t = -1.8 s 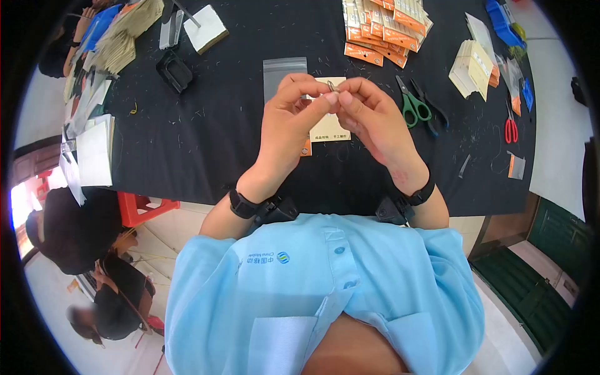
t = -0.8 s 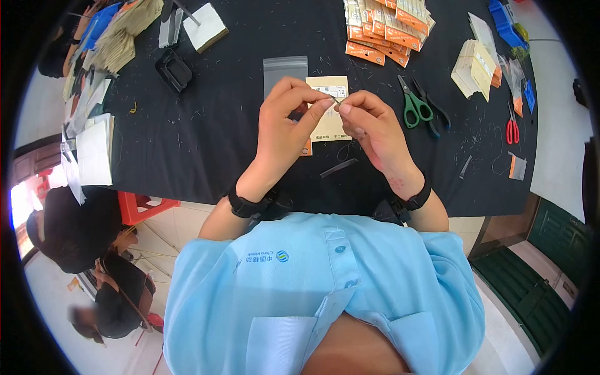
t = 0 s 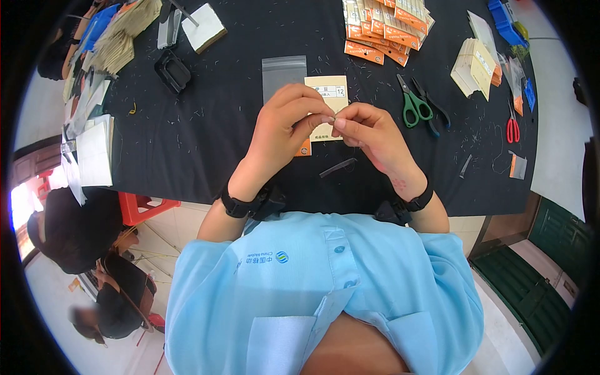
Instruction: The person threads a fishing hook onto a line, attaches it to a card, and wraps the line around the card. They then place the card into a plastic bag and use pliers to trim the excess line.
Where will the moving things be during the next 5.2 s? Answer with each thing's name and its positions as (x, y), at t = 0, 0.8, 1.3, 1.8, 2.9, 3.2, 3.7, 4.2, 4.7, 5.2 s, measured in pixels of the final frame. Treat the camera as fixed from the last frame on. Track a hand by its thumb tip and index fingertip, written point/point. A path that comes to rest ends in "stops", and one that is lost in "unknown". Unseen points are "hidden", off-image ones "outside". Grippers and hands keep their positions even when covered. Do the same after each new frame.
cream paper card with white label: (328, 109) (328, 109) (328, 109) (328, 109) (328, 102) (322, 93) (328, 129) (331, 120) (334, 113) (334, 112)
bunch of fishing hooks with line: (333, 119) (336, 111) (340, 105) (337, 111) (398, 99) (385, 98) (347, 105) (337, 101) (340, 97) (344, 97)
left hand: (322, 116)/(327, 112) (328, 117)/(328, 102) (330, 118)/(330, 95) (330, 115)/(331, 104) (314, 134)/(327, 124) (280, 111)/(296, 99) (298, 110)/(301, 101) (312, 102)/(315, 94) (311, 99)/(315, 97) (314, 98)/(316, 95)
right hand: (340, 122)/(333, 121) (348, 112)/(339, 116) (350, 106)/(342, 108) (345, 116)/(339, 118) (407, 100)/(399, 99) (393, 102)/(384, 99) (357, 106)/(348, 105) (346, 105)/(338, 105) (350, 101)/(338, 99) (352, 100)/(340, 100)

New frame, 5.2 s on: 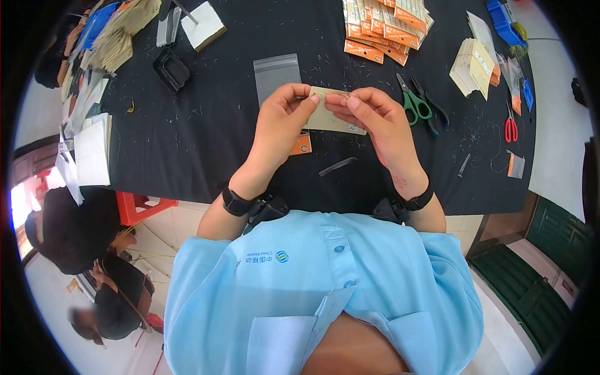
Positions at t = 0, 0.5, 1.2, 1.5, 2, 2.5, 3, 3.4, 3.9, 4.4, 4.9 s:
bunch of fishing hooks with line: (346, 96) (348, 96) (350, 95) (335, 100) stops
left hand: (316, 97)/(317, 94) (318, 98)/(316, 93) (319, 99)/(320, 83) (323, 103)/(326, 86) stops
right hand: (354, 99)/(342, 99) (357, 99)/(345, 100) (360, 96)/(347, 97) (344, 102)/(335, 104) (343, 104)/(334, 104) (340, 108)/(335, 105) (340, 107)/(334, 108) (340, 105)/(334, 108) (341, 106)/(333, 108) (339, 106)/(332, 106) (341, 107)/(337, 112)

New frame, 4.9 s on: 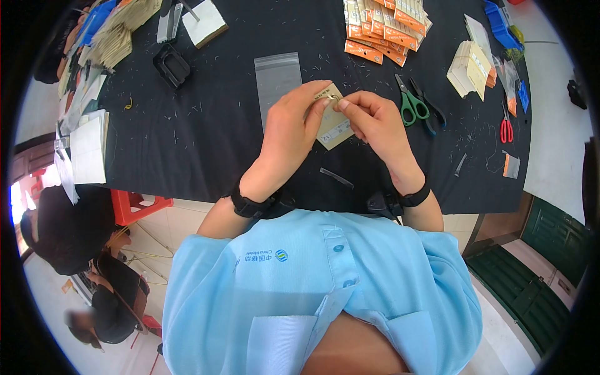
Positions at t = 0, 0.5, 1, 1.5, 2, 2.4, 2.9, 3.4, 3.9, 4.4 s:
cream paper card with white label: (327, 115) (325, 117) (312, 108) (310, 103) (313, 103) (314, 102) (316, 100) (312, 94) (311, 90) (311, 89)
bunch of fishing hooks with line: (333, 98) (328, 96) (306, 81) (300, 76) (302, 74) (303, 73) (305, 72) (304, 66) (307, 59) (309, 60)
left hand: (324, 101)/(327, 83) (317, 99)/(327, 88) (310, 96)/(304, 74) (307, 93)/(298, 67) (311, 93)/(297, 68) (314, 94)/(298, 66) (314, 92)/(301, 65) (304, 84)/(293, 58) (301, 75)/(296, 60) (328, 95)/(298, 60)
right hand: (342, 104)/(337, 110) (348, 110)/(346, 116) (355, 114)/(354, 116) (363, 109)/(360, 110) (367, 108)/(372, 111) (369, 107)/(375, 110) (370, 108)/(374, 111) (367, 110)/(370, 111) (360, 112)/(363, 114) (355, 112)/(358, 114)

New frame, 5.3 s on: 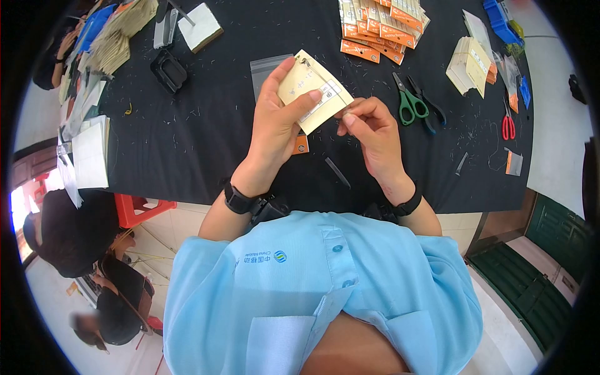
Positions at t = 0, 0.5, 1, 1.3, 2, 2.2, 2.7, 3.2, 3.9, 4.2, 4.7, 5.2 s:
cream paper card with white label: (308, 92) (315, 98) (313, 110) (311, 116) (312, 123) (315, 125) (320, 119) (320, 114) (313, 105) (305, 94) (304, 91) (301, 90)
bunch of fishing hooks with line: (306, 64) (316, 67) (323, 82) (326, 89) (330, 98) (334, 100) (340, 95) (340, 91) (329, 80) (318, 68) (313, 64) (309, 61)
left hand: (318, 95)/(296, 63) (326, 100)/(306, 68) (326, 129)/(310, 72) (321, 137)/(314, 78) (320, 145)/(321, 87) (323, 148)/(326, 89) (328, 141)/(331, 84) (326, 135)/(333, 81) (325, 127)/(318, 69) (323, 117)/(307, 59) (325, 116)/(301, 57) (325, 116)/(296, 55)
right hand: (348, 118)/(349, 116) (345, 121)/(343, 115) (344, 127)/(342, 122) (340, 129)/(339, 126) (349, 112)/(347, 108) (354, 106)/(351, 101) (350, 99)/(349, 92) (349, 89)/(349, 83) (354, 87)/(350, 79) (351, 123)/(344, 92) (340, 123)/(335, 98) (340, 120)/(332, 117)

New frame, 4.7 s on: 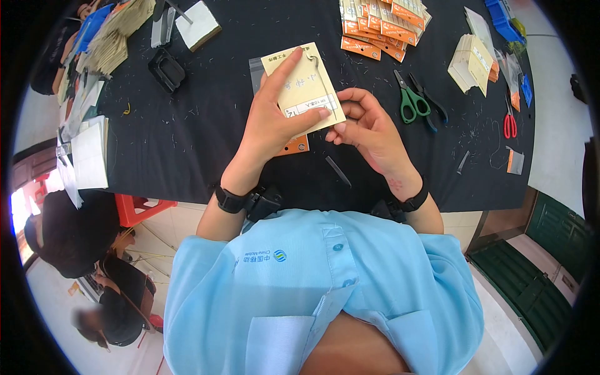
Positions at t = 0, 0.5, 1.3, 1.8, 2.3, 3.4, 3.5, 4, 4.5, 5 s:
cream paper card with white label: (304, 90) (301, 88) (300, 89) (294, 86) (289, 83) (289, 81) (289, 81) (294, 85) (306, 96) (314, 106)
bunch of fishing hooks with line: (313, 62) (309, 59) (306, 59) (298, 57) (292, 54) (292, 53) (292, 53) (294, 57) (314, 67) (327, 81)
left hand: (326, 115)/(301, 55) (325, 115)/(295, 53) (323, 113)/(292, 53) (324, 109)/(285, 53) (319, 108)/(280, 50) (320, 107)/(278, 48) (320, 106)/(279, 48) (321, 103)/(283, 53) (328, 122)/(301, 60) (330, 138)/(317, 69)
right hand: (340, 122)/(335, 97) (341, 119)/(332, 116) (342, 123)/(338, 121) (339, 118)/(336, 117) (342, 113)/(334, 111) (340, 113)/(334, 109) (341, 113)/(334, 108) (339, 113)/(333, 105) (340, 117)/(338, 109) (343, 112)/(343, 106)

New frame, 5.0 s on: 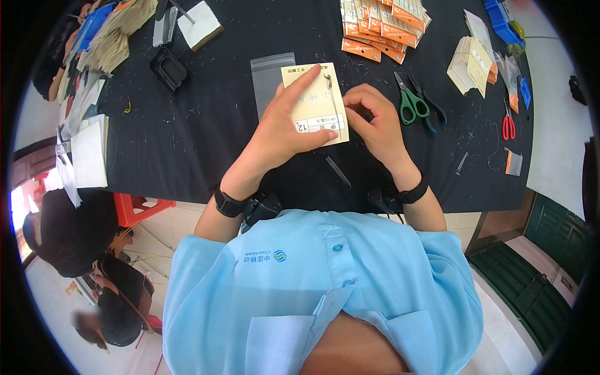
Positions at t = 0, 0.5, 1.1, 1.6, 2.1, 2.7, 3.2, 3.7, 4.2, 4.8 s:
cream paper card with white label: (315, 106) (324, 116) (325, 116) (321, 111) (283, 78) (271, 0) (276, 12) (276, 16) (275, 10) (267, 13)
bunch of fishing hooks with line: (328, 82) (339, 94) (342, 94) (337, 89) (291, 51) outside outside (281, 0) outside outside
left hand: (331, 137)/(319, 70) (334, 148)/(333, 80) (336, 148)/(336, 82) (335, 143)/(331, 75) (305, 102)/(280, 43) (269, 9)/outside (281, 20)/outside (281, 25)/outside (246, 40)/(245, 18) (269, 33)/(262, 17)
right hand: (344, 112)/(343, 106) (353, 84)/(354, 82) (348, 89)/(350, 82) (362, 82)/(358, 79) (361, 89)/(357, 87) (362, 94)/(356, 93) (361, 98)/(355, 98) (359, 98)/(355, 98) (377, 101)/(374, 99) (291, 7)/(282, 0)

